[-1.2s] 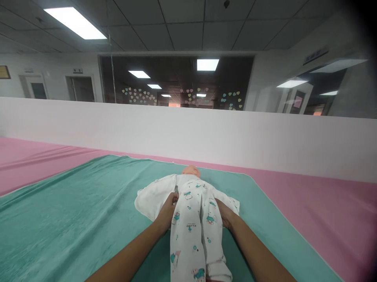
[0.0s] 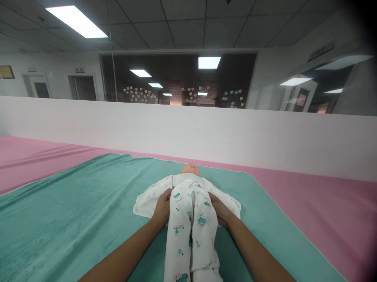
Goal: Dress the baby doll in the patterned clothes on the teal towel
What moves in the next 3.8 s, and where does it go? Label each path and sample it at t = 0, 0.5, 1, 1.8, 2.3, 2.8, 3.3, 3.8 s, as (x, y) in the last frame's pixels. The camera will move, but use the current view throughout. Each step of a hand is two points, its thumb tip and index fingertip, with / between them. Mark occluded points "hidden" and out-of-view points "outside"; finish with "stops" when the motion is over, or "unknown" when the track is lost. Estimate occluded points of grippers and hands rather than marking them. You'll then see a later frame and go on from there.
left hand: (178, 199)/(178, 198) (171, 199)/(171, 198) (174, 192)/(171, 195) (175, 182)/(173, 184) (174, 182)/(177, 184) (172, 184)/(174, 182) (173, 196)/(177, 182) (174, 196)/(175, 189)
right hand: (201, 200)/(196, 192) (204, 198)/(202, 200) (202, 194)/(202, 196) (205, 182)/(204, 189) (199, 180)/(198, 185) (199, 180)/(199, 185) (203, 204)/(200, 187) (204, 200)/(201, 188)

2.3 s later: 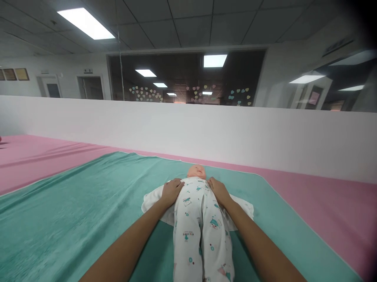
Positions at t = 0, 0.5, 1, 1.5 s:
left hand: (183, 183)/(185, 184) (180, 184)/(182, 182) (182, 197)/(186, 182) (183, 197)/(184, 189)
right hand: (208, 181)/(208, 186) (209, 181)/(208, 186) (213, 206)/(210, 188) (215, 202)/(211, 189)

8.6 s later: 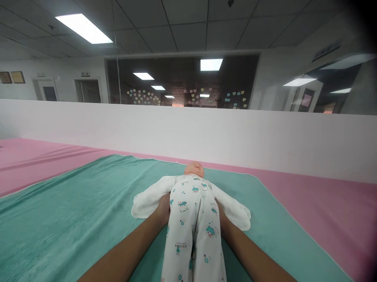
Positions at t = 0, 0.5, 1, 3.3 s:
baby doll: hidden (193, 172) (192, 173) (201, 177)
white patterned baby pants: hidden (191, 222) (194, 223) (200, 231)

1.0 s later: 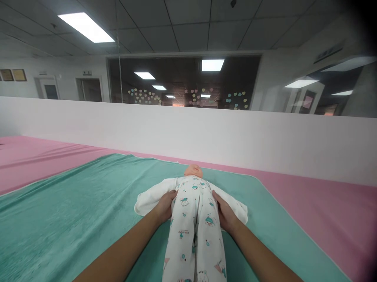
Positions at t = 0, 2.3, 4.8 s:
white patterned baby pants: (196, 222) (203, 231) (205, 232)
left hand: (184, 194)/(186, 193) outside unknown
right hand: (213, 192)/(204, 192) outside outside

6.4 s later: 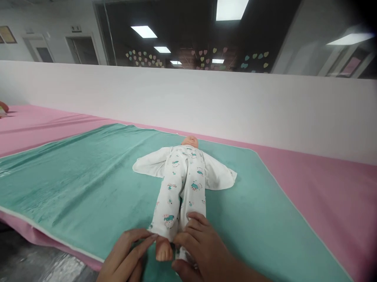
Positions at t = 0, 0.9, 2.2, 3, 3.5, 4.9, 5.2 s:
white patterned baby pants: (183, 188) (183, 188) (187, 188) (186, 189) (185, 186) (174, 183) (174, 183)
white patterned baby shirt: (186, 156) (186, 156) (186, 156) (186, 156) (186, 156) (179, 154) (177, 154)
left hand: (143, 254)/(157, 237) (154, 230)/(166, 216) (176, 247)/(179, 247) unknown
right hand: (175, 267)/(176, 249) (189, 239)/(184, 236) (179, 255)/(186, 258) (171, 266)/(176, 267) (185, 230)/(182, 229) (212, 148)/(211, 154) (180, 162)/(181, 166)

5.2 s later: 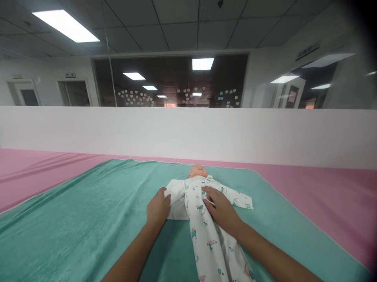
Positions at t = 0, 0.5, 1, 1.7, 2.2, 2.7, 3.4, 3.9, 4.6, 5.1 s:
white patterned baby shirt: (195, 189) (199, 189) (199, 188) (197, 191) (198, 191) (197, 191) (199, 191) (199, 194) (197, 200) (199, 200)
left hand: (168, 195)/(166, 190) (181, 204)/(177, 209) (189, 201)/(186, 209) (187, 195)/(182, 203) (211, 204)/(214, 206) (201, 214)/(203, 208) (188, 215)/(191, 215) (199, 222)/(203, 222) (171, 200)/(172, 191) (156, 199)/(160, 195)
right hand: (207, 198)/(208, 202) (225, 203)/(224, 208) (221, 186)/(218, 190) (199, 192)/(197, 183) (200, 177)/(199, 182) (197, 174)/(199, 177) (200, 173)/(200, 175) (201, 171)/(201, 170) (188, 184)/(186, 185) (189, 185)/(187, 185)

